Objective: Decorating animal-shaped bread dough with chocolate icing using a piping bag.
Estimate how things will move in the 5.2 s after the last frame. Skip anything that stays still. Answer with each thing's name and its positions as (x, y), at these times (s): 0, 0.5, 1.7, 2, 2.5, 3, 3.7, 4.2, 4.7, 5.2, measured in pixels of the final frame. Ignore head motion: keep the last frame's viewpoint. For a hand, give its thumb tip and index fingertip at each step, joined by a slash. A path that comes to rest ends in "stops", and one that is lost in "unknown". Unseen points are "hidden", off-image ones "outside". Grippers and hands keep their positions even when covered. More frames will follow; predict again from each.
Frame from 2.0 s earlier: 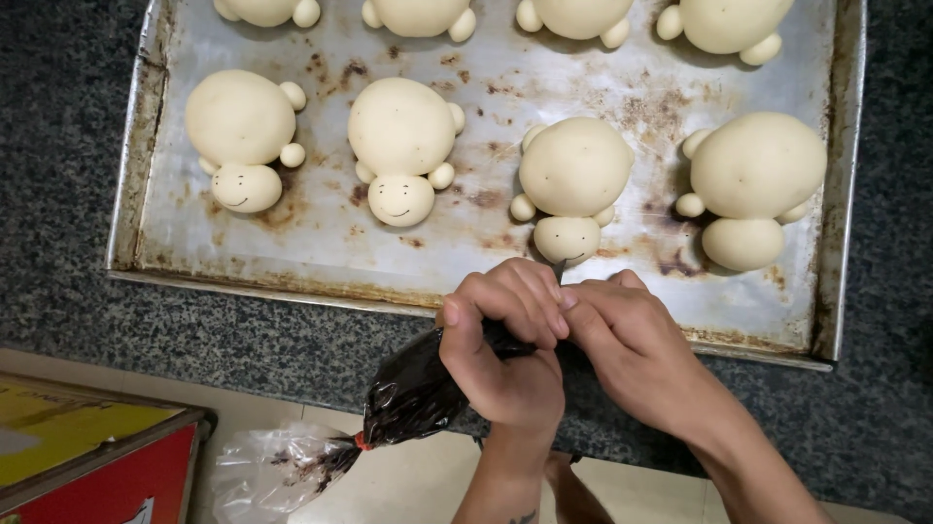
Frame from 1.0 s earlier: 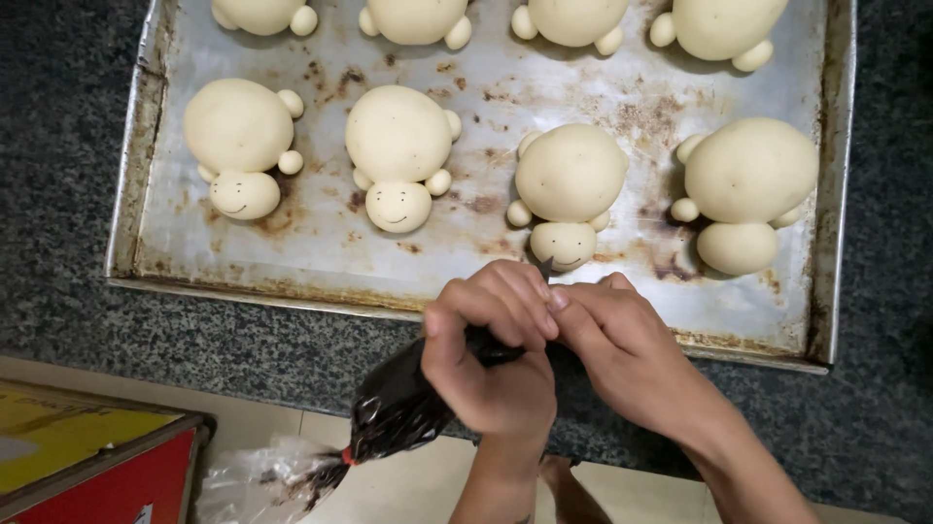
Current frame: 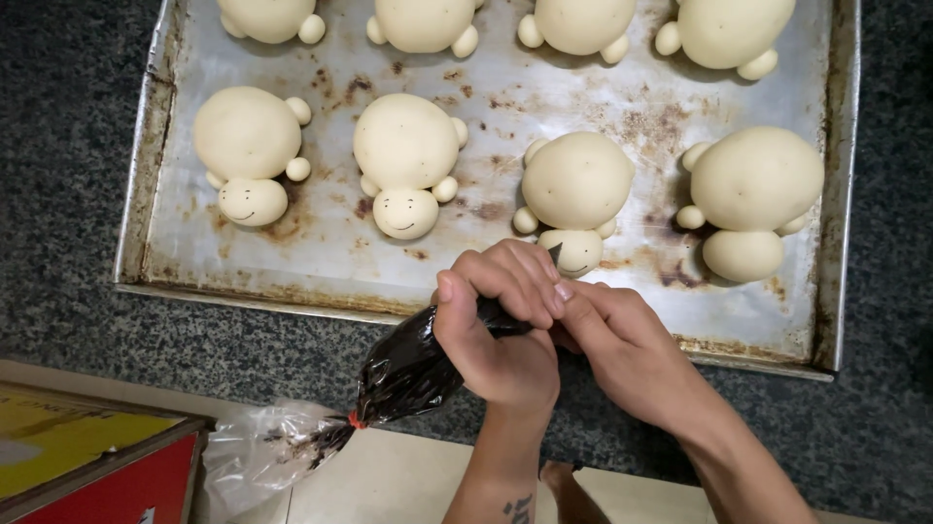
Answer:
piping bag of chocolate icing: (415, 367) (416, 367) (436, 359) (436, 362) (448, 425) (639, 436) (679, 418) (682, 413) (682, 411) (690, 416)
left hand: (445, 279)/(515, 314) (440, 272)/(520, 317) (478, 263)/(555, 311) (478, 263)/(556, 312) (488, 336)/(567, 374) (734, 354)/(815, 387) (794, 332)/(852, 363) (805, 326)/(858, 356) (804, 322)/(857, 352) (823, 330)/(881, 362)
right hand: (561, 296)/(548, 330) (553, 283)/(561, 355) (579, 282)/(564, 346) (581, 277)/(565, 345) (619, 320)/(579, 342) (783, 335)/(735, 326) (772, 319)/(754, 359) (775, 316)/(756, 353) (774, 316)/(755, 352) (793, 311)/(767, 349)

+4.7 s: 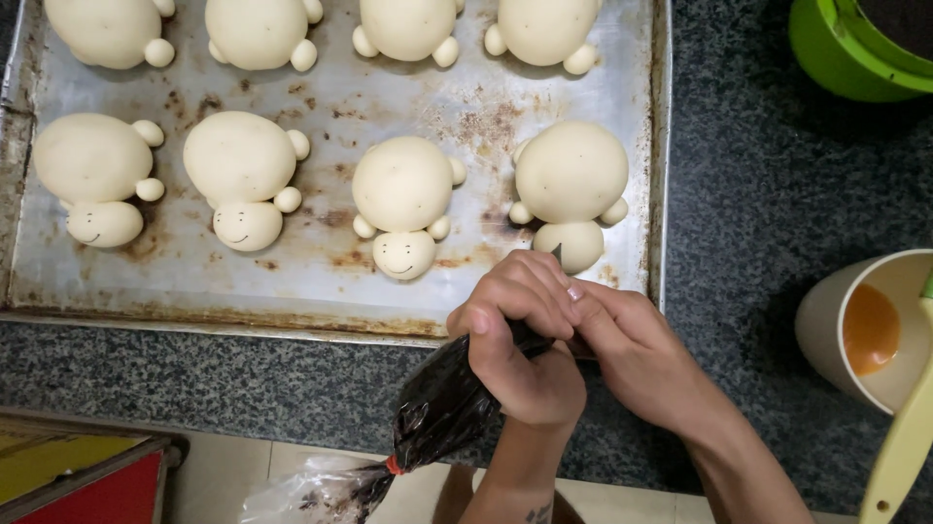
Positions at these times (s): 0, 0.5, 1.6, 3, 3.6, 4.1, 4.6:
piping bag of chocolate icing: (445, 400) (447, 405) (449, 390) (426, 375) (422, 376) (418, 380) (416, 385)
left hand: (478, 309)/(549, 333) (488, 317)/(561, 341) (488, 301)/(558, 329) (460, 293)/(527, 326) (453, 292)/(523, 325) (445, 296)/(515, 329) (442, 299)/(513, 329)

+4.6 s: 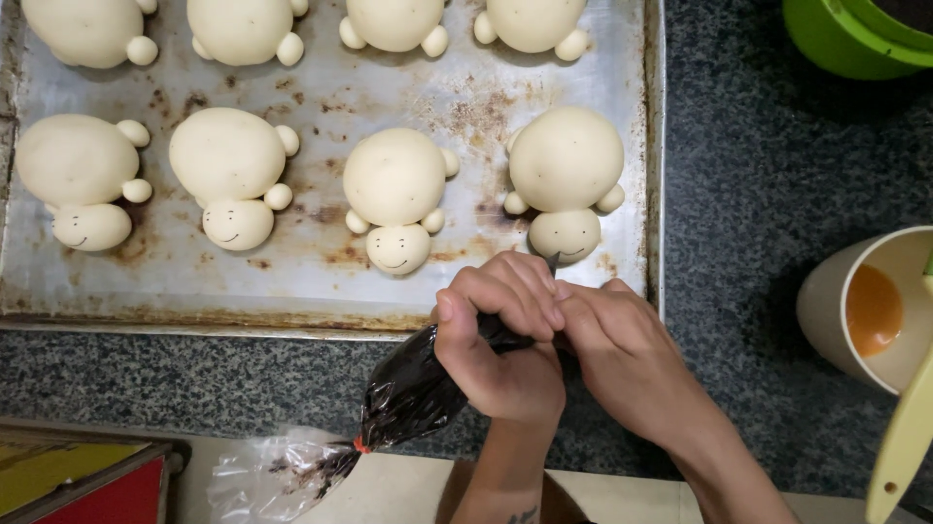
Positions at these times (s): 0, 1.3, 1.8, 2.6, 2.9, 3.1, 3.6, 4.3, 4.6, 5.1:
piping bag of chocolate icing: (417, 386) (410, 379) (412, 375) (406, 389) (425, 372) (428, 365) (431, 362) (369, 467) outside hidden
left hand: (444, 298)/(518, 327) (439, 293)/(516, 324) (440, 286)/(514, 316) (437, 295)/(519, 324) (471, 276)/(544, 314) (475, 269)/(545, 309) (474, 263)/(548, 304) (372, 361)/(486, 399) outside unknown
right hand: (565, 305)/(551, 338) (564, 288)/(538, 329) (563, 285)/(539, 330) (572, 286)/(550, 332) (581, 290)/(545, 300) (579, 290)/(545, 304) (582, 285)/(545, 294) (555, 317)/(531, 329) (555, 356)/(542, 358) outside

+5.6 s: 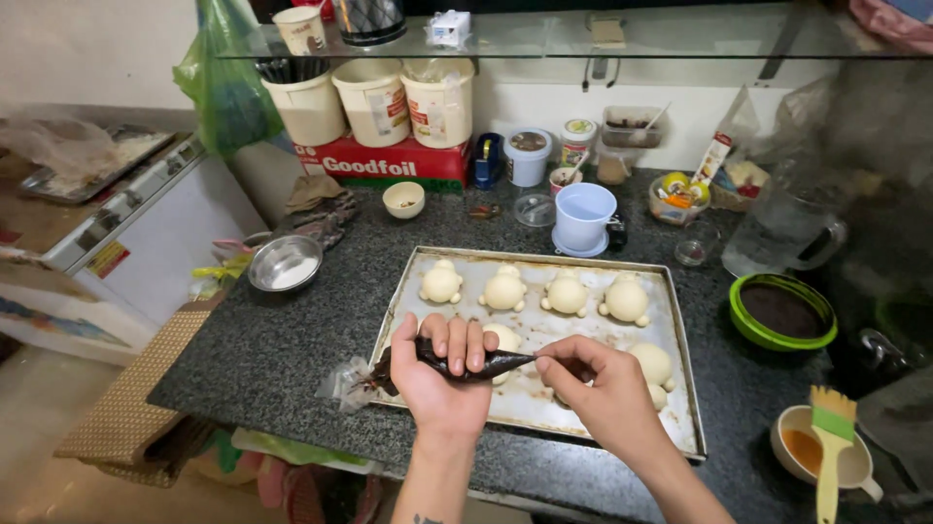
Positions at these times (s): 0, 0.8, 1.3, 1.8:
piping bag of chocolate icing: (433, 358) (498, 322) (562, 332) (451, 272)
left hand: (410, 315)/(429, 355) (544, 305)/(550, 337) (581, 356)/(568, 319) (455, 287)/(450, 286)
right hand: (544, 370)/(539, 366) (599, 369)/(573, 378) (569, 327)/(560, 343) (582, 281)/(566, 286)

